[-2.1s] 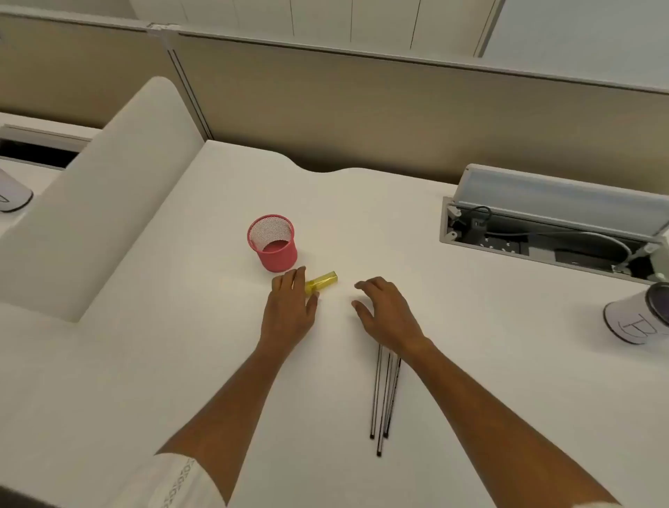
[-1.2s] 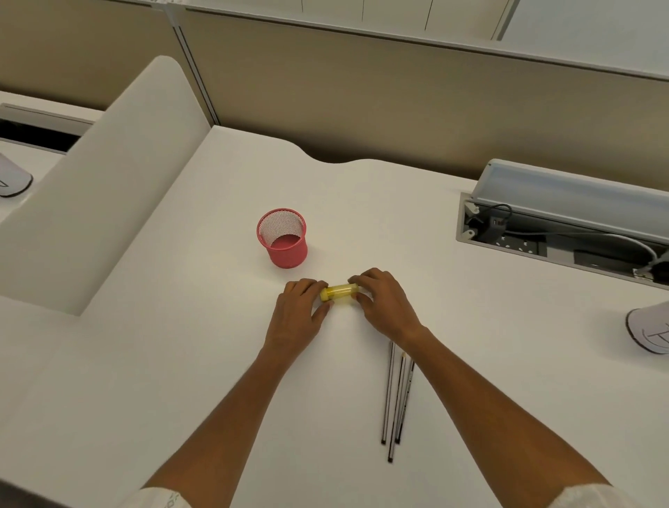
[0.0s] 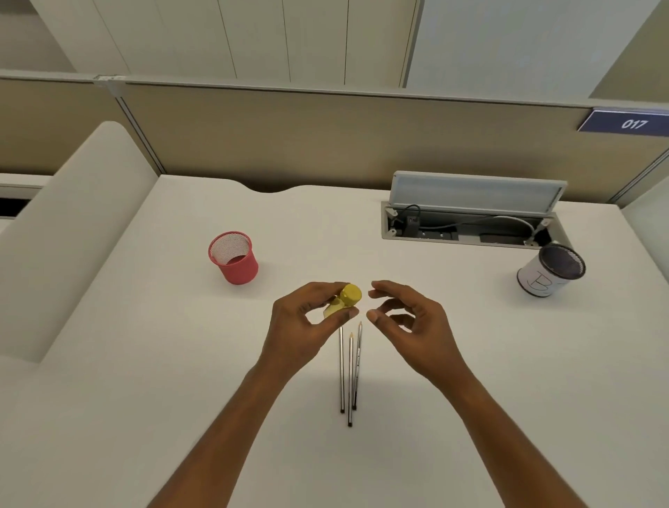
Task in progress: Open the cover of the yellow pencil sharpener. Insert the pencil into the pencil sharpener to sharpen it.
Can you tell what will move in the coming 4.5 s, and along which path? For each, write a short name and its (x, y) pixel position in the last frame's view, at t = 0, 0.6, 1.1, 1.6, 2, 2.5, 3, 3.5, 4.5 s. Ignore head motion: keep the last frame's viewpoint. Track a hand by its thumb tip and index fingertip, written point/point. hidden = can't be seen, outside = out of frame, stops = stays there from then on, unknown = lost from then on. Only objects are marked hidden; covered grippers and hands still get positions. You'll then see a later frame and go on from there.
yellow pencil sharpener: (344, 300) (349, 320) (348, 307) (346, 309) (338, 308) (331, 305) (315, 299) (314, 304) (319, 307)
black and silver pencil: (358, 367) (358, 367) (358, 367) (358, 367) (358, 367) (358, 367) (358, 367) (358, 367) (387, 362)
left hand: (352, 309)/(349, 284) (355, 334)/(343, 294) (345, 309)/(351, 301) (347, 304)/(354, 299) (335, 304)/(344, 296) (329, 305)/(335, 294) (315, 301)/(320, 290) (316, 308)/(321, 294) (316, 311)/(317, 295)
right hand: (371, 312)/(374, 284) (367, 327)/(367, 305) (366, 323)/(375, 298) (368, 323)/(371, 295) (385, 304)/(377, 288) (367, 294)/(356, 281) (365, 295)/(361, 281) (367, 357)/(368, 359) (388, 364)/(390, 373)

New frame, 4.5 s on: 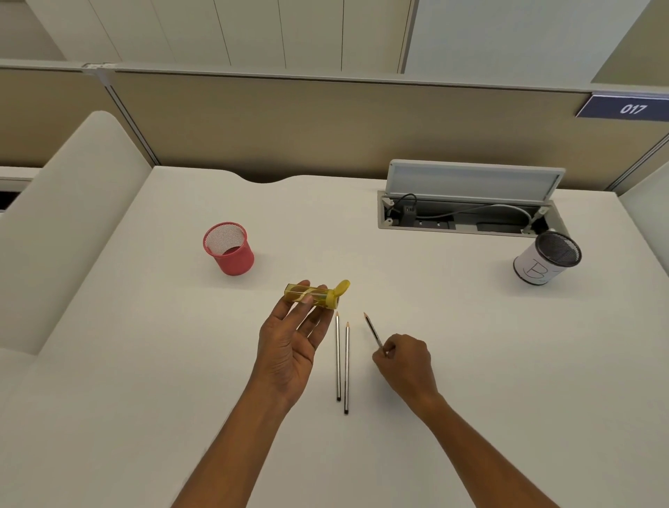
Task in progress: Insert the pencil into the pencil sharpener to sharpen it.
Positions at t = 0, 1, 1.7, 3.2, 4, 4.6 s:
yellow pencil sharpener: (313, 295) (310, 294) (311, 296) (310, 316) (311, 323) (314, 322)
black and silver pencil: (383, 350) (404, 327) (398, 327) (383, 350) (386, 354) (386, 355)
left hand: (310, 299)/(310, 284) (307, 298)/(310, 282) (310, 301)/(314, 284) (309, 307)/(322, 308) (311, 314)/(323, 314) (316, 312)/(327, 314)
right hand: (383, 352)/(386, 360) (407, 324)/(402, 325) (404, 322)/(399, 326) (397, 350)/(394, 328) (393, 350)/(399, 345) (394, 348)/(405, 346)

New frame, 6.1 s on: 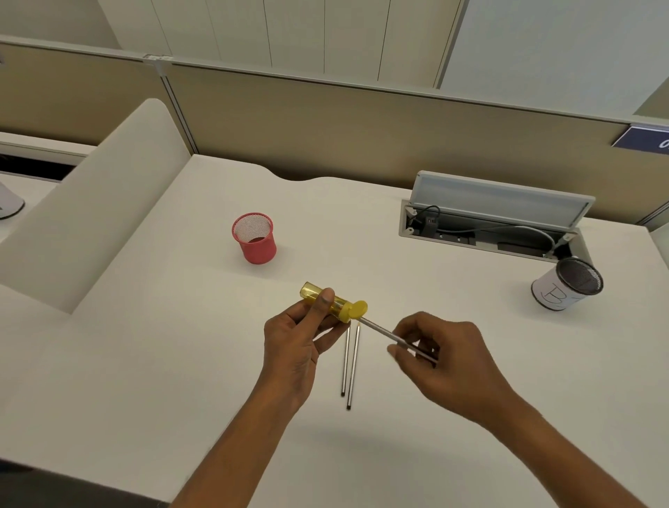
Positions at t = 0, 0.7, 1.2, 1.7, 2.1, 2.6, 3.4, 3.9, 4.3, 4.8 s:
yellow pencil sharpener: (329, 301) (328, 314) (327, 311) (329, 308) (330, 307) (335, 306) (326, 301) stops
black and silver pencil: (395, 338) (394, 352) (390, 351) (391, 344) (394, 341) (396, 349) (391, 333) (395, 338) stops
right hand: (392, 344)/(398, 344) (383, 354)/(390, 355) (390, 342)/(385, 361) (388, 348)/(393, 364) (394, 350)/(397, 341) (392, 342)/(390, 361) (419, 348)/(415, 336) (398, 346)/(406, 346) (400, 341)/(408, 361) (403, 342)/(410, 341)

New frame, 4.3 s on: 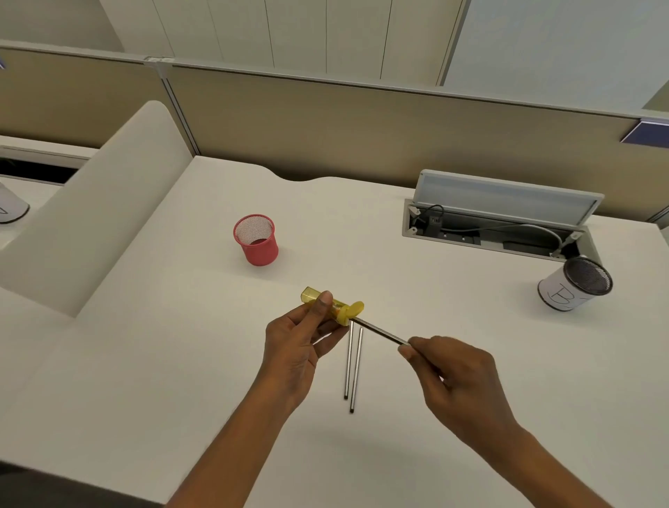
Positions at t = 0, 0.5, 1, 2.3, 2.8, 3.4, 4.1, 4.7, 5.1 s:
yellow pencil sharpener: (327, 305) (332, 305) (330, 302) (336, 308) (334, 310) (337, 311) (319, 304) (324, 313) (325, 320)
black and silver pencil: (395, 339) (397, 341) (396, 340) (401, 358) (399, 355) (404, 365) (418, 366) (414, 360) (397, 370)
left hand: (330, 297)/(339, 302) (334, 297)/(343, 302) (332, 294)/(341, 299) (336, 298)/(347, 307) (335, 300)/(346, 307) (337, 300)/(347, 307) (314, 295)/(327, 298) (318, 308)/(331, 308) (321, 314)/(333, 315)
right hand: (402, 346)/(411, 366) (406, 347)/(414, 346) (391, 351)/(396, 339) (398, 339)/(396, 368) (402, 348)/(415, 355) (400, 341)/(403, 380) (414, 360)/(406, 366) (408, 354)/(405, 359) (399, 372)/(400, 389)

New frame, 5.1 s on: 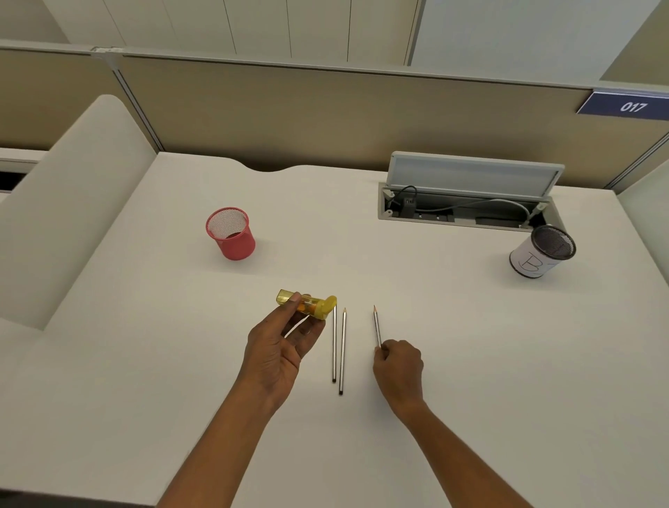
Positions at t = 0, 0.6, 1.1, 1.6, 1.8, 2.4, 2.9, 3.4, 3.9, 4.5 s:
yellow pencil sharpener: (305, 304) (301, 302) (300, 303) (299, 304) (301, 302) (304, 300) (306, 296) (311, 296) (306, 294) (303, 290)
black and silver pencil: (343, 351) (343, 351) (343, 351) (343, 351) (350, 353) (380, 311) (387, 327) (380, 319) (372, 320) (372, 326)
right hand: (384, 350)/(386, 366) (378, 350)/(380, 364) (356, 342)/(362, 342) (343, 349)/(350, 364) (352, 351)/(354, 360) (390, 322)/(385, 319) (398, 337)/(394, 335) (393, 327)/(387, 316) (384, 325)/(382, 312) (379, 325)/(388, 318)

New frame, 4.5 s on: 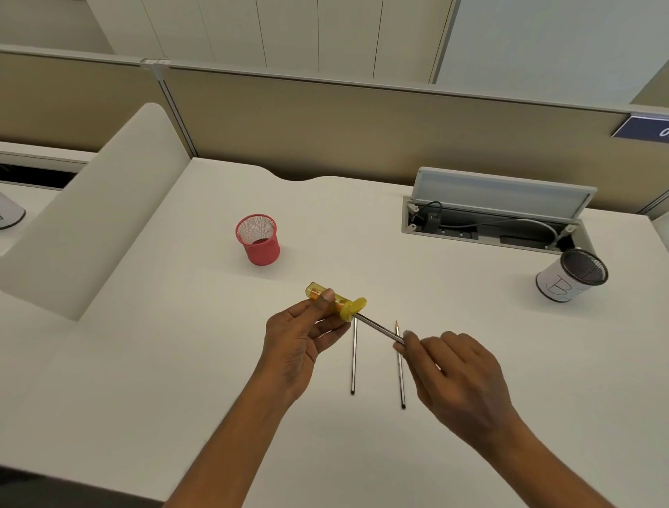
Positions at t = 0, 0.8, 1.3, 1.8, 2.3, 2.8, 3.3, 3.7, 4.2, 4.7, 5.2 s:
right hand: (407, 341)/(416, 334) (407, 346)/(415, 345) (403, 353)/(407, 342) (407, 339)/(405, 367) (405, 346)/(415, 347) (391, 353)/(399, 340) (408, 347)/(410, 366) (399, 347)/(393, 367) (407, 352)/(410, 365) (397, 363)/(406, 344) (408, 346)/(402, 370)

